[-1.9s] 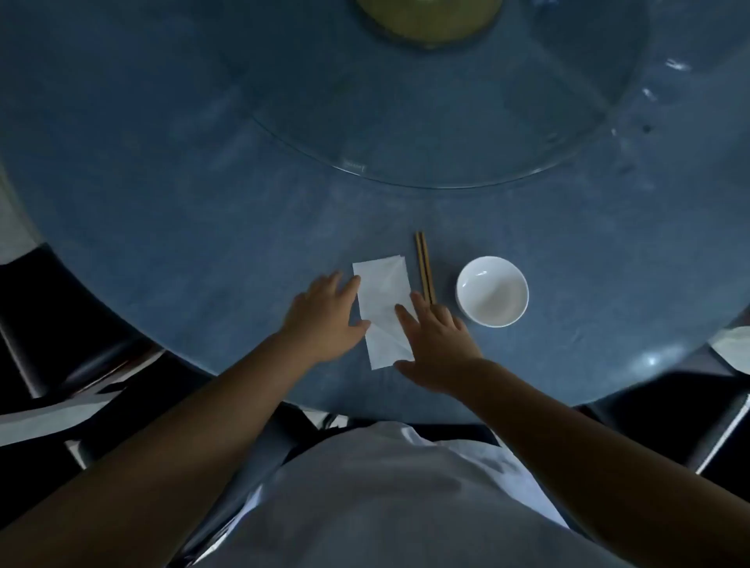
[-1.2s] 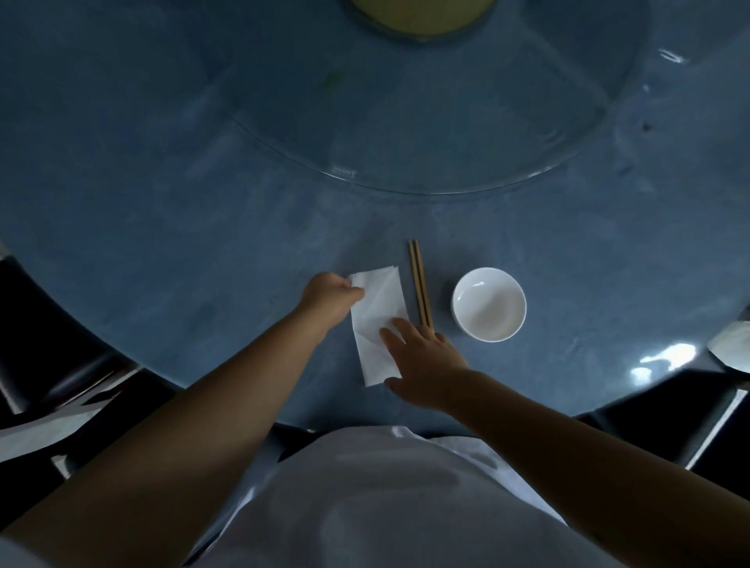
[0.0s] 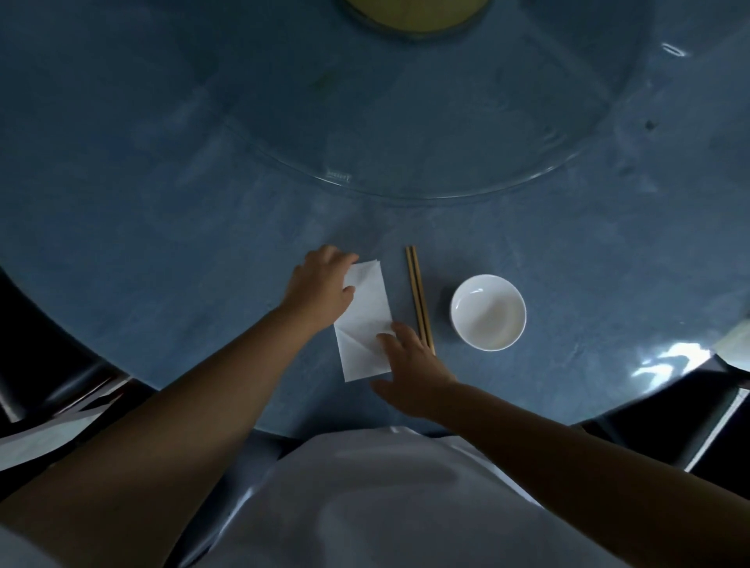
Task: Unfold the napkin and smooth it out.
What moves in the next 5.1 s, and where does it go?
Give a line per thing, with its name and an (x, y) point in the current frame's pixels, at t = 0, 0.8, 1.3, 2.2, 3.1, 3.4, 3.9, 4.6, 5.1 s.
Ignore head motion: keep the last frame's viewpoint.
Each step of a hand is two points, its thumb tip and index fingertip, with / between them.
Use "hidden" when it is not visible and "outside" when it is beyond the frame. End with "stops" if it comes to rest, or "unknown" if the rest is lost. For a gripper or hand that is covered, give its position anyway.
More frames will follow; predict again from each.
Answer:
white paper napkin: (362, 320) (361, 319) (361, 318) (351, 321) (331, 323) (334, 323) (321, 339) (324, 336) (318, 328)
left hand: (349, 287)/(350, 257) (353, 283)/(357, 268) (354, 266)/(359, 263) (317, 291)/(331, 290) (247, 279)/(267, 300) (283, 308)/(276, 300) (268, 310)/(266, 296) (266, 305)/(270, 300) (265, 291)/(265, 287)
right hand: (369, 382)/(377, 336) (373, 386)/(371, 335) (371, 385)/(370, 333) (351, 332)/(368, 293) (344, 344)/(352, 316) (348, 373)/(353, 316) (360, 378)/(356, 317) (346, 279)/(347, 277) (347, 264)/(359, 274)

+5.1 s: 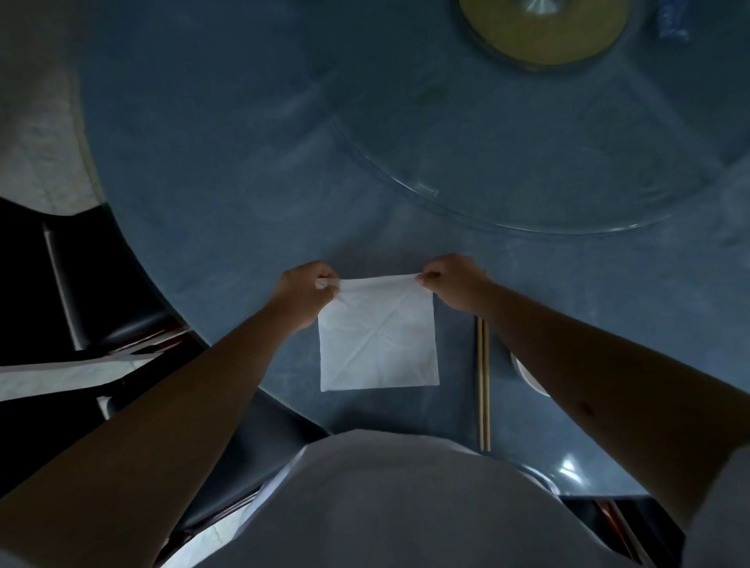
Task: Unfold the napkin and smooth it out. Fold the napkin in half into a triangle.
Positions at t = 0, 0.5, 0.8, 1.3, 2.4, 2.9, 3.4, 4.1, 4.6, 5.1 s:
white paper napkin: (377, 333) (379, 318) (378, 318) (379, 317) (379, 316) (376, 316) (376, 315) (367, 318) (357, 331) (357, 330)
left hand: (335, 286)/(337, 282) (334, 263)/(333, 268) (343, 275)/(325, 248) (370, 338)/(357, 288) (362, 347)/(343, 295) (341, 342)/(313, 295) (327, 357)/(319, 370) (313, 346)/(312, 352) (283, 340)/(286, 332) (309, 343)/(297, 322)
right hand: (418, 277)/(427, 289) (438, 262)/(446, 281) (421, 276)/(432, 261) (400, 313)/(416, 271) (415, 306)/(431, 267) (404, 310)/(421, 264) (401, 376)/(395, 345) (401, 403)/(397, 369) (382, 402)/(374, 372) (417, 308)/(420, 307)

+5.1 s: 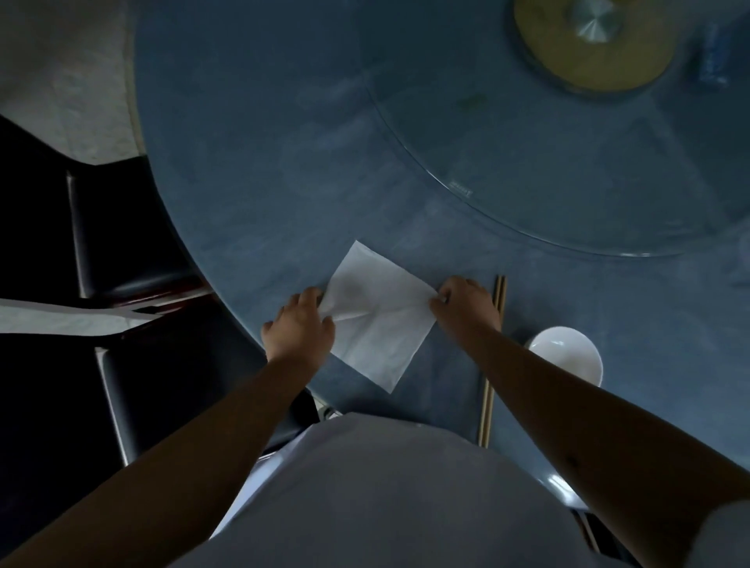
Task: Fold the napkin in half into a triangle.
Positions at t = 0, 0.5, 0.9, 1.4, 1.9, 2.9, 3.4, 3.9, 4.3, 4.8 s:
white paper napkin: (375, 314) (374, 311) (369, 310) (372, 310) (374, 310) (373, 310) (372, 303) (370, 329) stops
left hand: (327, 318)/(318, 297) (322, 303)/(313, 313) (318, 296)/(311, 305) (323, 295)/(315, 303) (322, 295)/(317, 302) (354, 266)/(347, 265) (356, 262)/(350, 266) (346, 307)/(347, 305) (333, 352)/(337, 347) (332, 352)/(334, 330)
right hand: (437, 301)/(438, 300) (423, 305)/(439, 306) (433, 311)/(438, 317) (433, 314)/(439, 319) (443, 312)/(449, 316) (401, 279)/(409, 286) (388, 272)/(392, 253) (398, 310)/(395, 306) (396, 348)/(391, 344) (399, 361)/(398, 330)

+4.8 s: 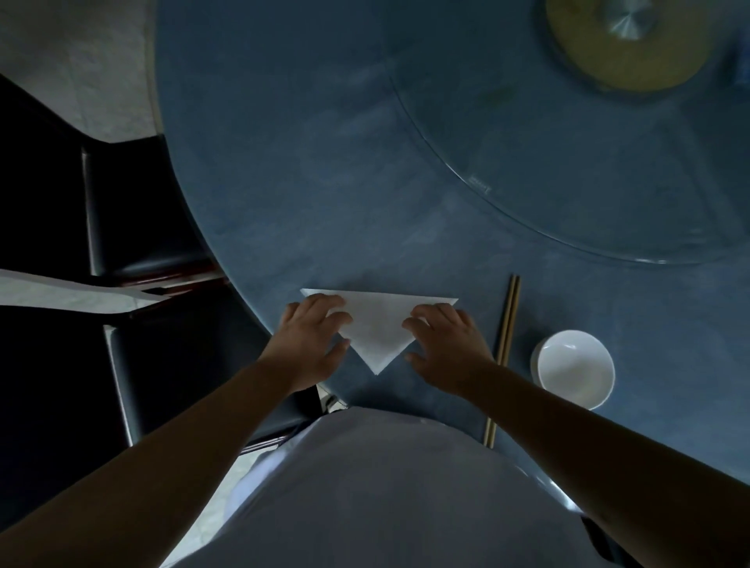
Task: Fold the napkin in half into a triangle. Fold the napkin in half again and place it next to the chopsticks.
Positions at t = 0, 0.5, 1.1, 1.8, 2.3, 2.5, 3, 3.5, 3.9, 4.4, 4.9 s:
white paper napkin: (377, 324) (379, 323) (383, 325) (382, 324) (380, 325) (375, 324) (376, 324) (377, 322) (369, 306) (384, 308) (391, 310)
left hand: (342, 343)/(344, 320) (375, 344)/(361, 298) (365, 349)/(333, 294) (379, 363)/(352, 301) (352, 327)/(323, 278) (330, 309)/(315, 281) (338, 308)/(323, 306) (337, 285)/(333, 292) (330, 262)/(330, 264) (395, 238)/(399, 238) (374, 312)/(376, 280)
right hand: (408, 355)/(409, 324) (382, 345)/(394, 298) (426, 330)/(446, 294) (407, 350)/(419, 310) (417, 339)/(436, 295) (408, 336)/(422, 289) (404, 327)/(409, 287) (411, 317)/(420, 305) (415, 318)/(420, 316) (406, 361)/(408, 369) (407, 353)/(409, 366)

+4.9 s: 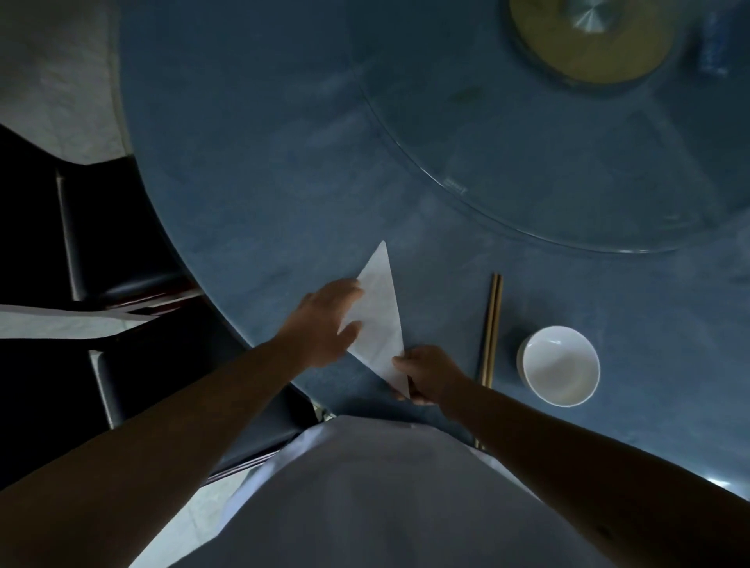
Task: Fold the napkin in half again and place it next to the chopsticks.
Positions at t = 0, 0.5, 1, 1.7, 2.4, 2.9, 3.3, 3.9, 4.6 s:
white paper napkin: (374, 319) (370, 316) (370, 305) (370, 295) stops
left hand: (356, 322)/(357, 289) (360, 390)/(362, 333) (351, 376)/(345, 330) (334, 334)/(326, 328) (326, 328)/(318, 328) (326, 331)/(318, 326) (354, 359)/(341, 307) (354, 367)/(341, 311) (353, 376)/(343, 319)
right hand: (392, 360)/(395, 373) (413, 368)/(385, 348) (380, 345)/(383, 342) (384, 275)/(396, 291) (385, 272)/(390, 280) (386, 271)/(395, 280) (369, 312)/(377, 279) (387, 318)/(399, 274) (383, 280)/(382, 243)

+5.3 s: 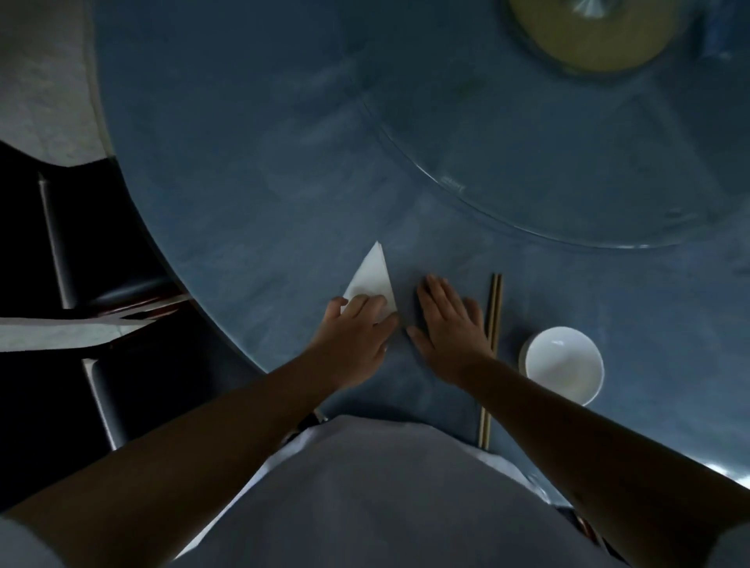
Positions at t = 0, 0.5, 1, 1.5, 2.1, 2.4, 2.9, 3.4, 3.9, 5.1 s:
white paper napkin: (370, 292) (372, 287) (381, 283) (395, 293) (391, 314) (389, 346) (404, 376) (425, 370) (449, 374) (445, 354)
left hand: (383, 346)/(390, 318) (379, 317)/(375, 323) (381, 308)/(382, 309) (367, 278)/(367, 280) (349, 306)/(363, 304) (347, 300)/(381, 309) (423, 331)/(418, 334) (439, 325)/(436, 331) (463, 328)/(459, 333) (476, 307)/(467, 309)
right hand: (411, 324)/(423, 285) (416, 329)/(424, 289) (415, 333)/(424, 289) (396, 323)/(392, 301) (390, 313)/(385, 317) (395, 341)/(387, 342) (414, 389)/(411, 400) (452, 416)/(443, 435) (466, 428)/(456, 441) (451, 405)/(445, 418)

